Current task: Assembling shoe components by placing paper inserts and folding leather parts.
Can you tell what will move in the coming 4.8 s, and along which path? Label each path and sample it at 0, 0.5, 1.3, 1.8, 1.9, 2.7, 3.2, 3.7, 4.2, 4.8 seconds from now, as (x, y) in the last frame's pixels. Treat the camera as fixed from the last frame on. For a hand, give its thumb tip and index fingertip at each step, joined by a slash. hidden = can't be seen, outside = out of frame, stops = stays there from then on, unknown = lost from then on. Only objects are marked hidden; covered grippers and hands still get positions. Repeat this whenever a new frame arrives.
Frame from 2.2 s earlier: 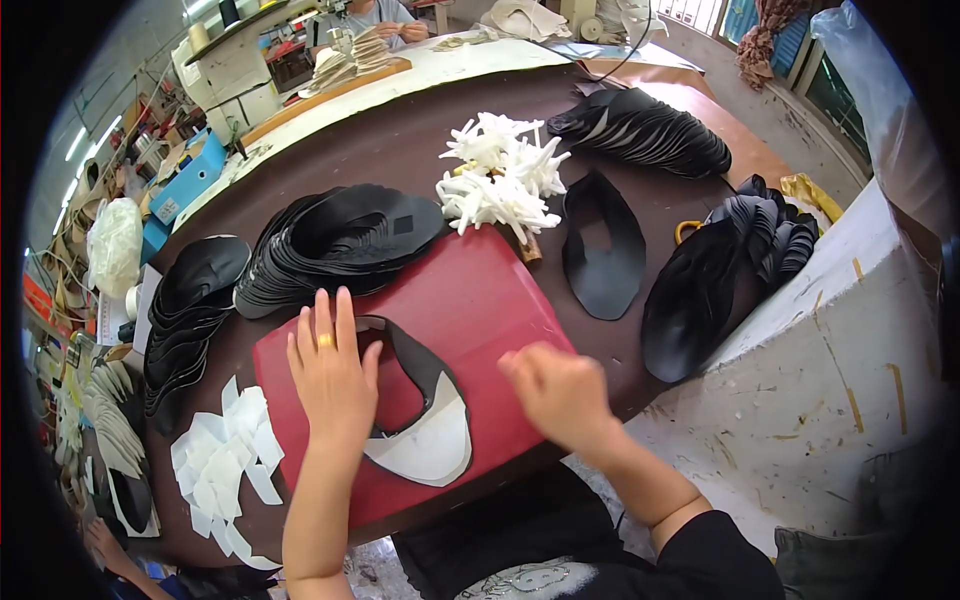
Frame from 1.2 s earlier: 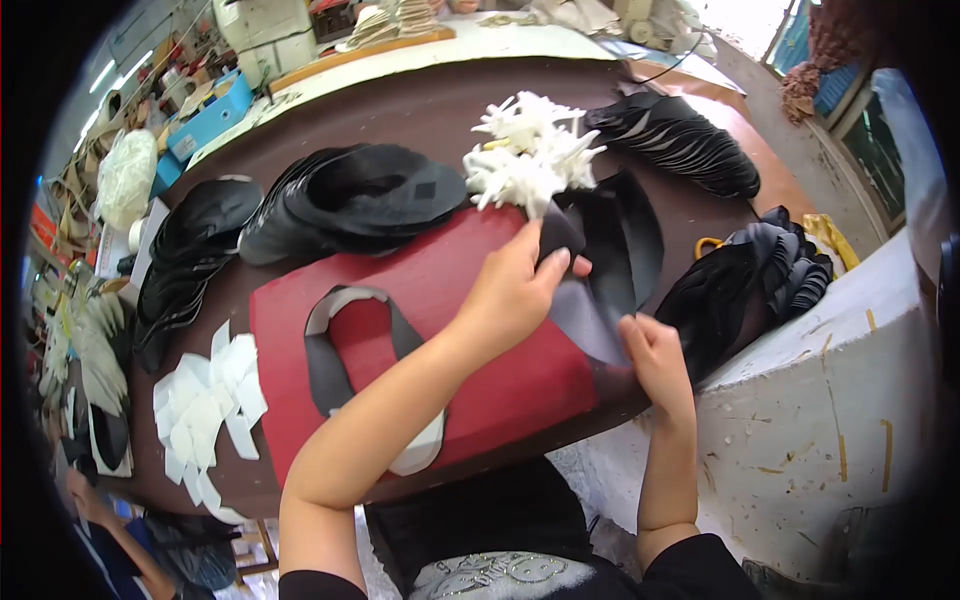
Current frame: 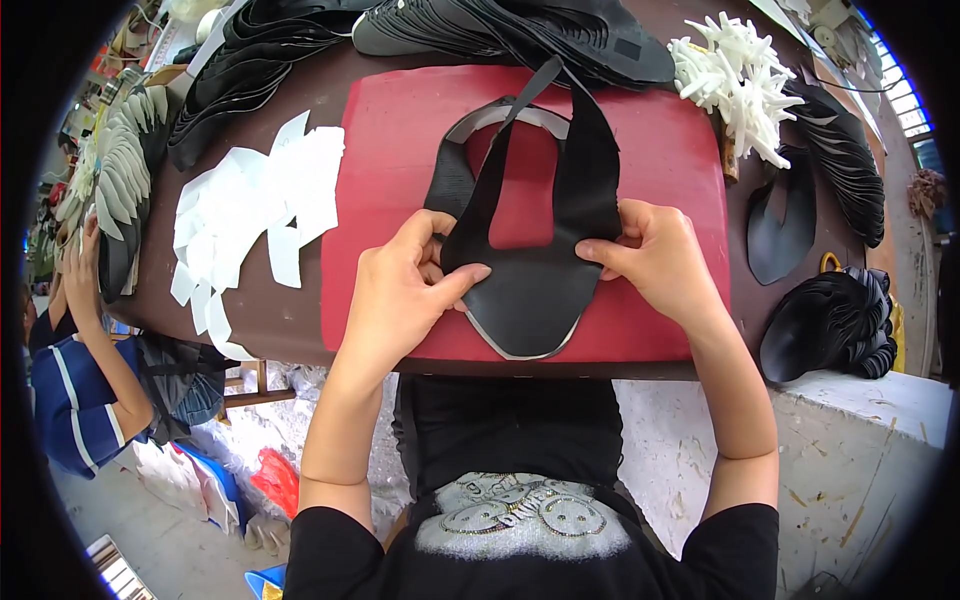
black shoe upper with white toe insert: (450, 180) (450, 180) (445, 228) (484, 171) (489, 166) (501, 180) (532, 135) (578, 156) (546, 153) (595, 151)
black leather shoe lining: (531, 258) (524, 260) (539, 240) (522, 259) (516, 258) (528, 218) (557, 190) (596, 175) (548, 163) (601, 166)
left hand: (475, 276)/(453, 240) (455, 285)/(430, 246) (584, 335)/(588, 272) (561, 335)/(571, 278) (560, 324)/(566, 264) (569, 296)/(568, 248) (574, 276)/(571, 232) (586, 257)/(580, 209) (599, 246)/(590, 201) (600, 230)/(592, 183)
right hand: (590, 253)/(591, 236) (590, 254)/(593, 241) (611, 208)/(604, 183) (599, 211)/(591, 190) (598, 217)/(591, 193) (639, 196)/(634, 176) (652, 188)/(647, 168) (653, 184)/(652, 156) (610, 210)/(604, 186) (674, 173)/(679, 166)

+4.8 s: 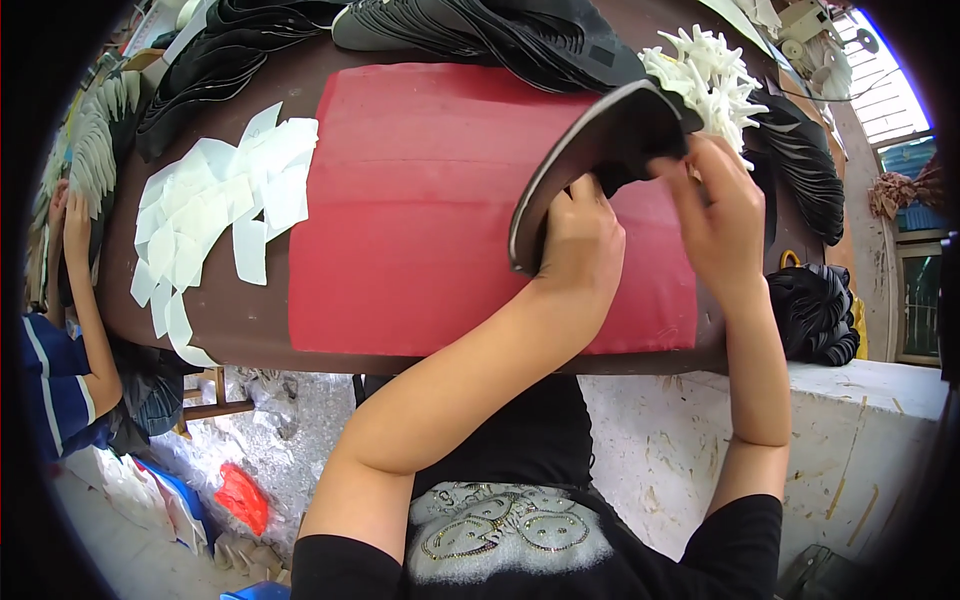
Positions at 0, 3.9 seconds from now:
black shoe upper with white toe insert: (570, 150) (664, 205)
black leather shoe lining: (607, 150) (699, 199)
left hand: (587, 221)/(580, 174) (617, 281)/(628, 241)
right hand: (671, 163)/(676, 157) (695, 220)/(706, 219)

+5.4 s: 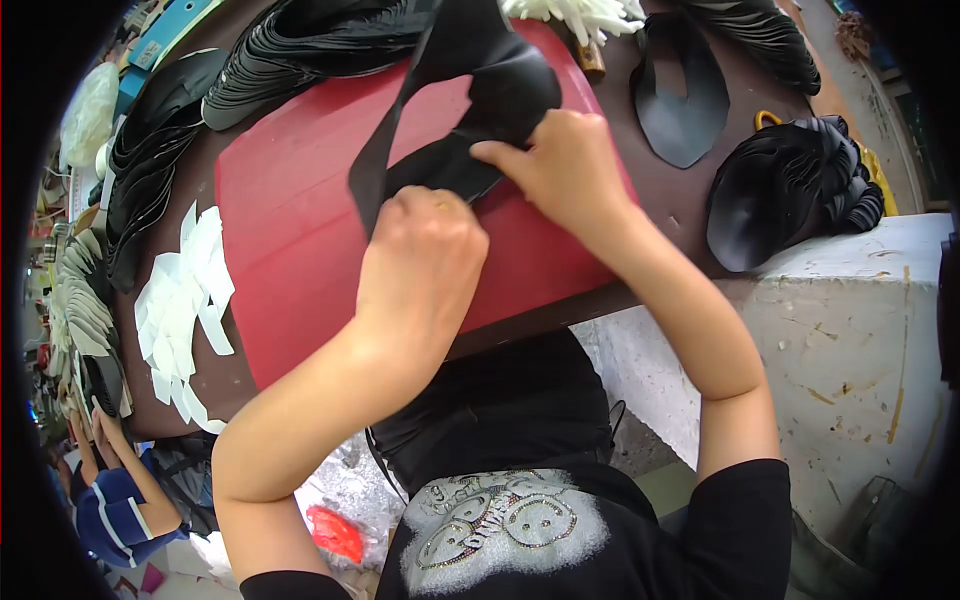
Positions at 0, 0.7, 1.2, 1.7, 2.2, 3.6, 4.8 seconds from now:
black shoe upper with white toe insert: (420, 105) (445, 177) (352, 132) (222, 317) (209, 314) (256, 348) (229, 290)
black leather shoe lining: (480, 127) (503, 143) (413, 177) (252, 348) (241, 345) (281, 372) (266, 338)
left hand: (443, 218)/(435, 216) (429, 223)/(431, 186) (345, 253)/(337, 244) (226, 385)/(213, 358) (227, 364)/(216, 345) (267, 398)/(256, 370) (280, 369)/(254, 339)
right hand: (492, 140)/(541, 154) (491, 146)/(517, 143) (447, 203)/(456, 156) (318, 364)/(262, 314) (274, 369)/(253, 325) (302, 348)/(275, 338) (291, 341)/(270, 330)

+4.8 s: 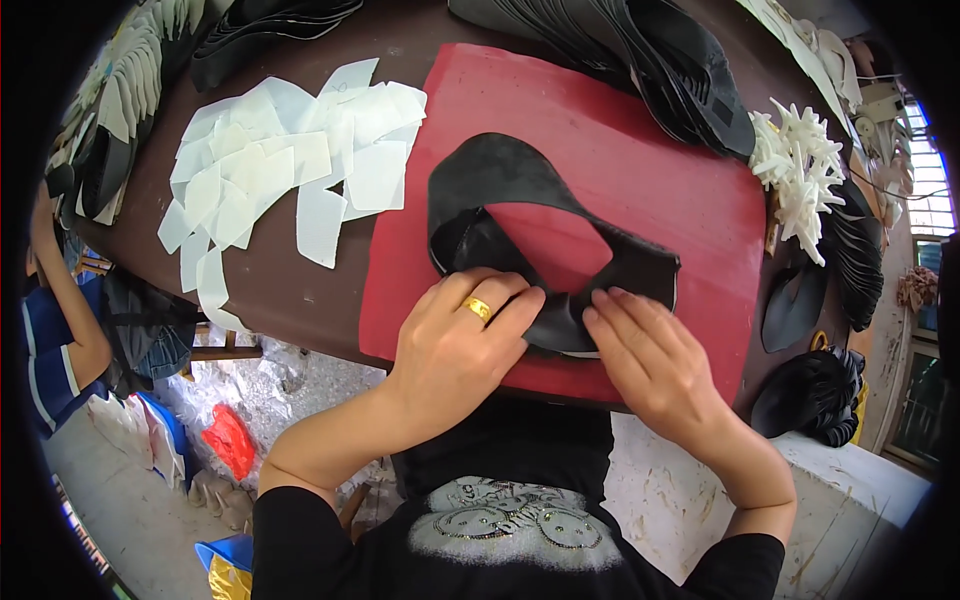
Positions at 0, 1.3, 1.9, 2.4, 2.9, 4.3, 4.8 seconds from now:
black shoe upper with white toe insert: (525, 202) (549, 236) (572, 224) (583, 227) (596, 234) (661, 246) (640, 232)
black leather shoe lining: (558, 300) (564, 286) (596, 278) (594, 280) (603, 294) (657, 293) (662, 284)
left hand: (522, 334)/(535, 288) (554, 341)/(557, 265) (573, 311)/(564, 237) (533, 333)/(545, 307) (532, 365)/(545, 335) (602, 379)/(629, 336) (571, 317)/(588, 261)
right hand: (617, 332)/(603, 307) (619, 347)/(616, 329) (651, 284)/(632, 257) (666, 309)/(651, 301) (696, 329)/(687, 323) (679, 327)/(705, 299) (596, 349)/(633, 270)

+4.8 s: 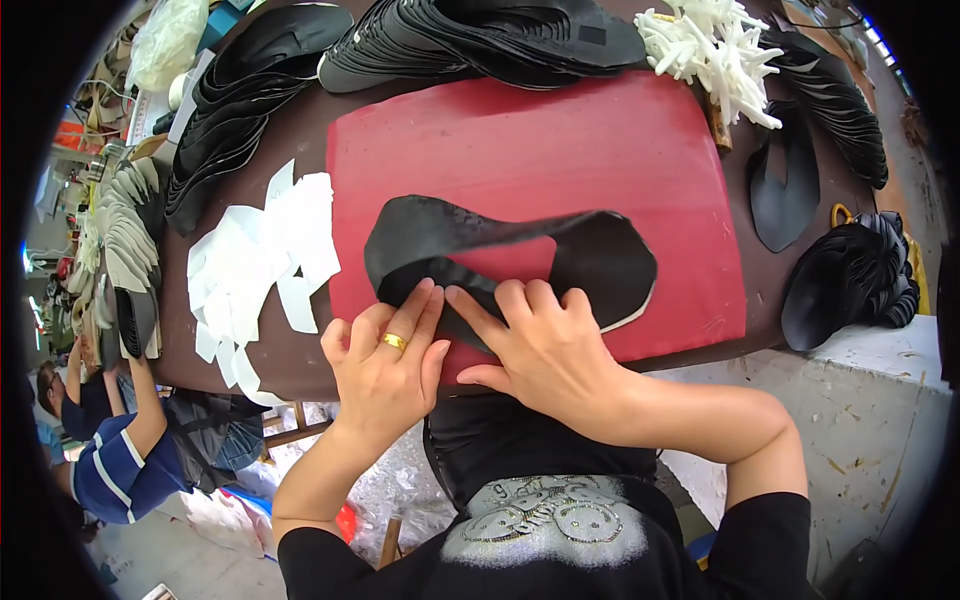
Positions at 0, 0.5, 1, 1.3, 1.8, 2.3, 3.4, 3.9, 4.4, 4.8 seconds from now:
black shoe upper with white toe insert: (480, 247) (470, 273) (504, 237) (534, 219) (540, 193) (489, 160) (415, 137) (410, 219) (493, 349) (463, 243)
black leather shoe lining: (525, 282) (508, 312) (540, 271) (560, 214) (567, 186) (509, 282) (489, 280) (410, 355) (499, 450) (417, 394)
left hand: (443, 342)/(434, 295) (449, 374)/(444, 334) (513, 373)/(531, 345) (438, 188)/(446, 162) (435, 148)/(441, 130) (440, 348)/(451, 302) (471, 326)/(469, 291) (335, 377)/(331, 300) (385, 418)/(287, 390) (431, 441)/(411, 417)
right hand: (481, 360)/(477, 286) (506, 395)/(509, 315) (588, 343)/(596, 273) (601, 255)/(595, 202) (637, 203)/(641, 133) (587, 335)/(559, 306) (547, 349)/(524, 284) (430, 423)/(405, 366) (497, 462)/(485, 452) (480, 438)/(472, 434)

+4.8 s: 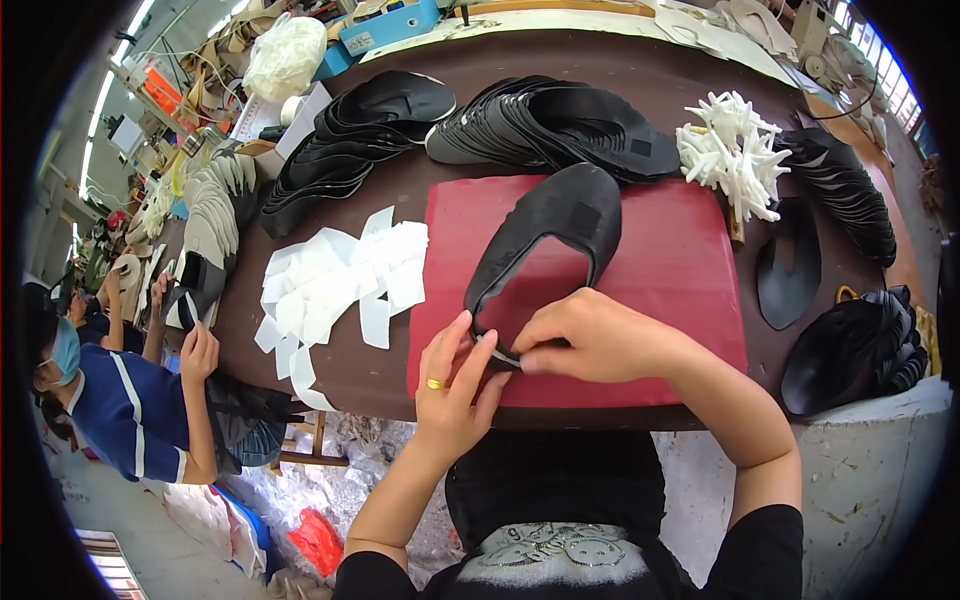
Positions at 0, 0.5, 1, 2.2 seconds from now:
black shoe upper with white toe insert: (552, 247) (585, 235) (488, 263) (521, 284)
black leather shoe lining: (510, 330) (513, 308) (518, 277) (608, 297)
left hand: (505, 376)/(504, 343) (513, 367)/(524, 353) (452, 294)/(477, 267) (555, 361)/(560, 336)
right hand: (545, 358)/(539, 360) (531, 319)/(539, 321) (590, 274)/(596, 254) (634, 307)/(630, 329)

